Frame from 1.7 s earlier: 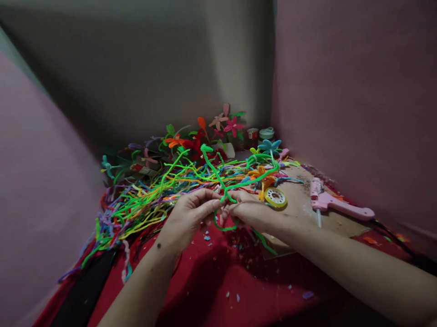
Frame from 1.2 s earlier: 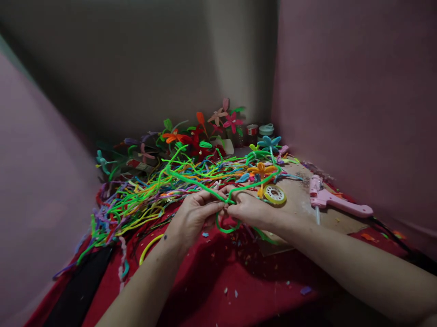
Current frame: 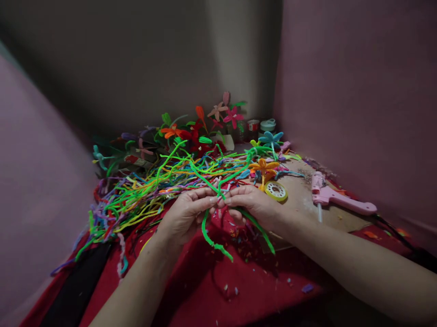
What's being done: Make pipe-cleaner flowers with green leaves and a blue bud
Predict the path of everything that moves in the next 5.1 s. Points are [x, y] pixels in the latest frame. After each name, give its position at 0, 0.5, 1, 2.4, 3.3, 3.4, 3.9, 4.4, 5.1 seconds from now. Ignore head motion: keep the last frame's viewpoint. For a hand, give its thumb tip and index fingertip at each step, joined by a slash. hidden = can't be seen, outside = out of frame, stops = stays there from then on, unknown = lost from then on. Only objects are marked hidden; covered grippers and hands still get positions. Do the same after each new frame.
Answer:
green pipe-cleaner leaf: [222, 196] [222, 197] [224, 198] [218, 202] [238, 216] [238, 214] [239, 213] [229, 220] [210, 198]
left hand: [221, 200]/[218, 202] [224, 203]/[222, 205] [222, 205]/[226, 206] [218, 196]/[215, 208] [190, 184]/[184, 188] [188, 183]/[184, 187] [184, 195]/[182, 200] [236, 230]/[232, 235] [212, 206]/[212, 215]
right hand: [224, 204]/[224, 212] [221, 202]/[228, 218] [226, 205]/[226, 218] [220, 209]/[224, 221] [242, 223]/[242, 231] [242, 222]/[239, 229] [242, 219]/[238, 228] [234, 221]/[238, 237] [237, 161]/[229, 162]

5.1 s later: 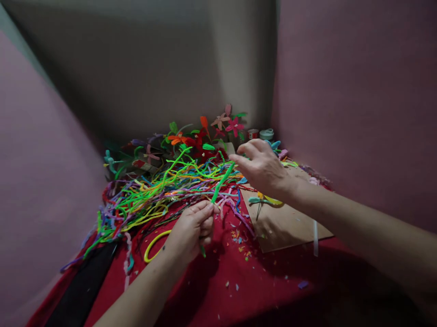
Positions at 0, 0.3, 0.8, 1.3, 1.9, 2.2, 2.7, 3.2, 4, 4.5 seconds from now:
green pipe-cleaner leaf: [214, 198] [220, 194] [232, 182] [224, 195] [219, 211] [222, 210] [220, 201] [220, 202] [220, 216] [220, 222]
left hand: [216, 205]/[215, 214] [223, 200]/[223, 208] [231, 212]/[229, 233] [227, 200]/[221, 202] [214, 190]/[205, 195] [220, 196]/[213, 199] [218, 198]/[216, 204] [207, 192]/[207, 191] [216, 219]/[225, 218] [221, 224]/[210, 238]
right hand: [238, 165]/[232, 166] [221, 189]/[224, 205] [225, 183]/[225, 190] [218, 208]/[222, 214] [225, 222]/[223, 233] [219, 212]/[219, 217] [223, 204]/[221, 211] [224, 206]/[222, 214] [229, 216]/[233, 220] [230, 234]/[229, 241]

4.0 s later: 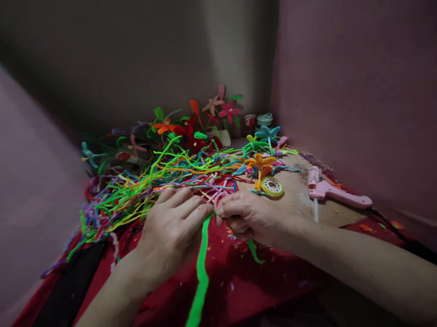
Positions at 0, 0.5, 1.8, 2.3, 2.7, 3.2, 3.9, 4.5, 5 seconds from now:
green pipe-cleaner leaf: [212, 216] [211, 224] [212, 197] [204, 204] [203, 205] [226, 242] [232, 239] [231, 231] [224, 227]
left hand: [207, 219]/[218, 218] [210, 228]/[198, 246] [206, 194]/[197, 207] [195, 200]/[191, 213] [196, 199]/[192, 210] [219, 226]/[218, 233] [213, 207]/[214, 213] [213, 199]/[214, 204] [207, 196]/[204, 205]
right hand: [221, 216]/[226, 221] [222, 239]/[222, 244] [220, 205]/[231, 226] [222, 217]/[226, 230] [223, 220]/[221, 231] [220, 214]/[218, 218] [216, 217]/[225, 226] [213, 215]/[214, 223] [218, 227]/[214, 235]

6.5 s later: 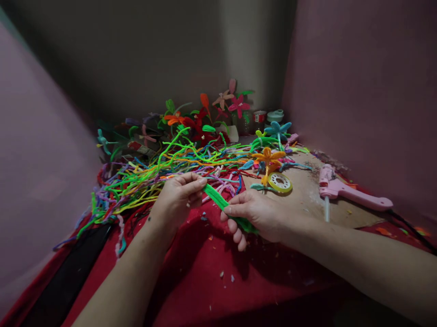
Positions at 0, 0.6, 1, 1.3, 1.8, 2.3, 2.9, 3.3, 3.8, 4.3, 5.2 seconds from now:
green pipe-cleaner leaf: [225, 207] [221, 200] [219, 198] [223, 198] [228, 206] [222, 188] [225, 198] [236, 192] [232, 194] [231, 208] [211, 184]
left hand: [211, 182]/[203, 186] [223, 187]/[212, 200] [218, 184]/[207, 197] [220, 197]/[229, 189] [222, 207]/[226, 216] [218, 195]/[218, 198] [222, 201]/[222, 210] [225, 201]/[230, 204] [224, 202]/[225, 207] [222, 204]/[231, 208] [227, 190]/[225, 195]
right hand: [225, 214]/[224, 221] [225, 211]/[223, 218] [226, 211]/[225, 217] [229, 210]/[230, 215] [229, 211]/[236, 220] [229, 180]/[232, 190] [232, 203]/[231, 208] [234, 199]/[236, 199] [233, 202]/[234, 211] [231, 207]/[231, 211] [234, 199]/[231, 209]

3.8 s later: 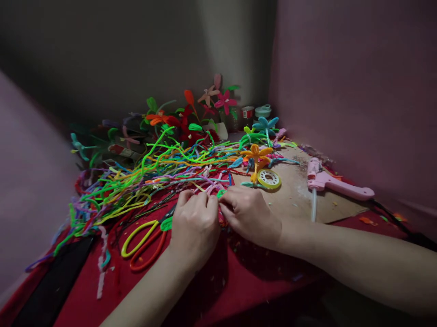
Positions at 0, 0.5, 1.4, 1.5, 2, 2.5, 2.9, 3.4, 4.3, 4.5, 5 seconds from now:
green pipe-cleaner leaf: [220, 195] [220, 209] [198, 188] [197, 188] [203, 190] [207, 195] [205, 196] [228, 166] [238, 175] [239, 171] [242, 169]
left hand: [211, 204]/[214, 209] [208, 207]/[219, 210] [213, 192]/[212, 197] [214, 195]/[214, 195] [218, 193]/[218, 194] [206, 182]/[203, 186] [191, 174]/[188, 183] [229, 195]/[227, 201] [238, 189]/[238, 200] [239, 193]/[228, 207] [174, 178]/[178, 180]
right hand: [221, 203]/[222, 213] [219, 209]/[219, 213] [221, 201]/[218, 211] [218, 205]/[217, 214] [211, 203]/[217, 213] [215, 209]/[219, 215] [214, 211]/[217, 215] [229, 177]/[235, 187] [240, 161]/[243, 180] [233, 171]/[240, 191] [222, 192]/[237, 209]

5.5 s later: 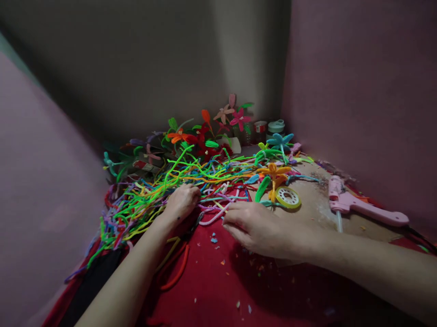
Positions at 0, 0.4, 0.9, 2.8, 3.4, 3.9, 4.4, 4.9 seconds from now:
green pipe cleaner: [176, 163] [176, 163] [217, 151] [201, 205] [184, 206] [185, 208] [164, 221] [194, 209]
green pipe cleaner: hidden hidden hidden [127, 200] [65, 189] outside [151, 187] [187, 168]
left hand: [197, 195]/[198, 201] [194, 192]/[196, 194] [186, 195]/[189, 196] [124, 203]/[127, 202] [69, 199]/[81, 196] outside [132, 192]/[133, 181] [127, 202]/[132, 199]
right hand: [228, 225]/[231, 237] [204, 193]/[198, 188] [213, 157]/[214, 166] [191, 181]/[187, 179] [166, 179]/[165, 181] [166, 186]/[160, 183] [124, 198]/[131, 198] [162, 178]/[160, 179]

